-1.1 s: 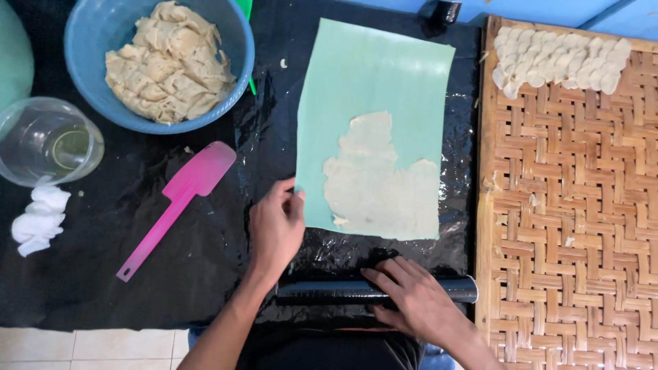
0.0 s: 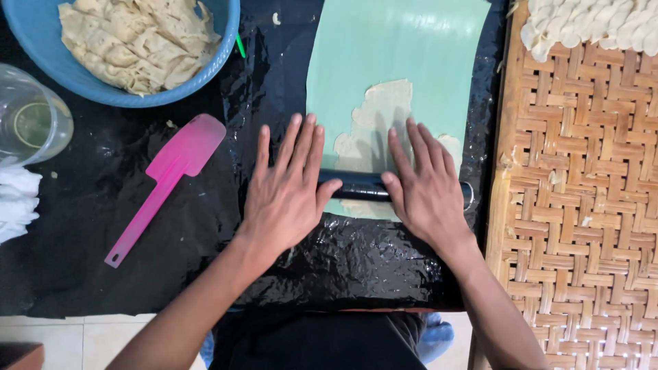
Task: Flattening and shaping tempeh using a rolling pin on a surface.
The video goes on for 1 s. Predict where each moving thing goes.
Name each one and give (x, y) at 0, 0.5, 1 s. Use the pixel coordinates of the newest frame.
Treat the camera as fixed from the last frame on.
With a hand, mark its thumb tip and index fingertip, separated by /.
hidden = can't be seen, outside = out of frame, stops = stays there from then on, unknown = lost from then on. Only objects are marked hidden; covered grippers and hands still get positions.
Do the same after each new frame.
black rolling pin: (362, 187) (357, 223) (360, 236)
left hand: (338, 182)/(315, 126) (304, 259)/(316, 222) (313, 255)/(312, 228)
right hand: (381, 176)/(393, 132) (377, 256)/(394, 219) (387, 251)/(384, 220)

